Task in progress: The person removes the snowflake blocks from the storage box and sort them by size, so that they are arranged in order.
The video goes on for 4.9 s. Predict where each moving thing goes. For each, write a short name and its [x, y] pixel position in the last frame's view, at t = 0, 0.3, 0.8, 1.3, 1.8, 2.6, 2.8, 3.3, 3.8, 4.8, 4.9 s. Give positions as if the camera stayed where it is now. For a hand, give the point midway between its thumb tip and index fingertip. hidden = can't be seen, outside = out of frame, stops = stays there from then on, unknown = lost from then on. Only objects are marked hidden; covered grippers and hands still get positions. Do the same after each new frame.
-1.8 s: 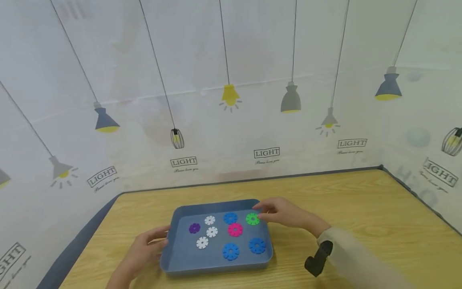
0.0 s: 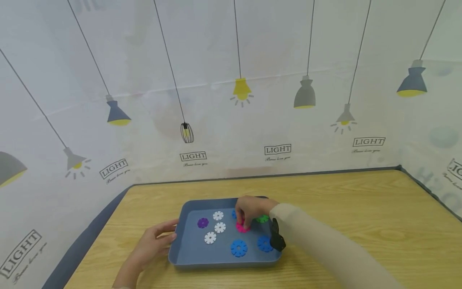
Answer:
pink snowflake block: [243, 227] [243, 226] [244, 224] [255, 214] [292, 207] [291, 211] stops
right hand: [241, 221] [240, 221] [243, 219] [253, 209] [287, 201] [286, 205] [286, 205] [270, 205] [248, 228] [238, 240] [238, 241]

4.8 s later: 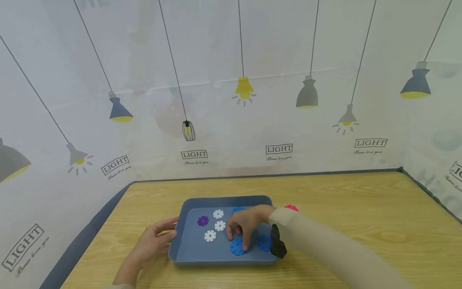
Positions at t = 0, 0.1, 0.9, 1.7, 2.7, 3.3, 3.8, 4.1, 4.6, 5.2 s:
blue snowflake block: [238, 246] [238, 247] [239, 244] [282, 205] [307, 210] stops
right hand: [238, 239] [238, 239] [239, 236] [281, 200] [303, 203] [303, 204] [288, 199] [265, 207] [257, 229] [260, 235]

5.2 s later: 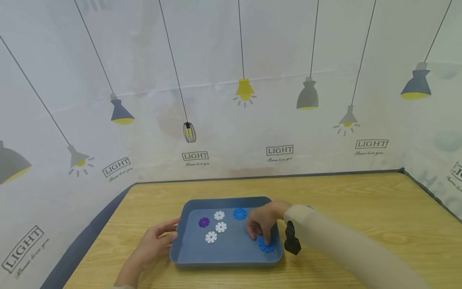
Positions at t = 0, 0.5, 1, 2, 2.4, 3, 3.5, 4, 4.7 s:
blue snowflake block: [266, 244] [267, 245] [265, 244] [264, 243] [267, 226] [321, 205] [328, 211] stops
right hand: [261, 237] [263, 238] [263, 237] [262, 236] [264, 218] [315, 199] [324, 205] [322, 206] [304, 196]

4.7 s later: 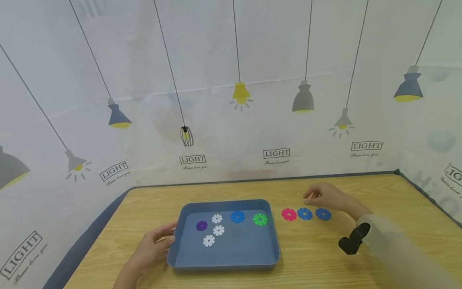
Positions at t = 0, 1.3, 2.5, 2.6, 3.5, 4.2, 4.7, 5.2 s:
green snowflake block: [260, 219] [259, 220] [262, 219] [262, 219] [316, 200] [342, 212] stops
right hand: [300, 198] [257, 216] [258, 214] [257, 213] [312, 195] [337, 206] [338, 208] [320, 199]

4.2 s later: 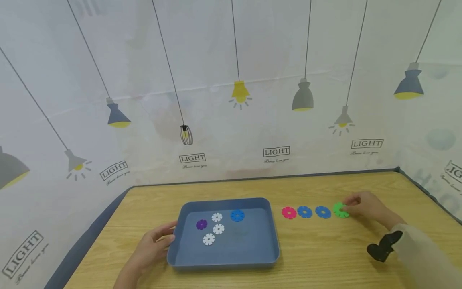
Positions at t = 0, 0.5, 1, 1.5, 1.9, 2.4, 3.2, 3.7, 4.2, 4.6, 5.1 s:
right hand: [337, 204] [338, 206] [320, 198] [271, 200] [244, 200] [234, 200] [237, 209] [237, 210] stops

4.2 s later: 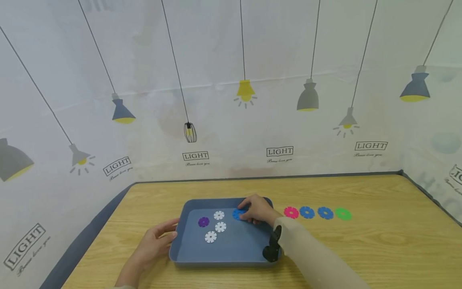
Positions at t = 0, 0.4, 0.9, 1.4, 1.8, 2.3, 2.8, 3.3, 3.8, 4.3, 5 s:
blue snowflake block: [239, 214] [239, 215] [239, 216] [240, 218] [243, 220] [262, 204] [330, 201] [359, 209] [362, 213] stops
right hand: [239, 210] [240, 211] [239, 212] [240, 214] [243, 212] [263, 198] [325, 195] [354, 202] [359, 206] [358, 207] [320, 192]

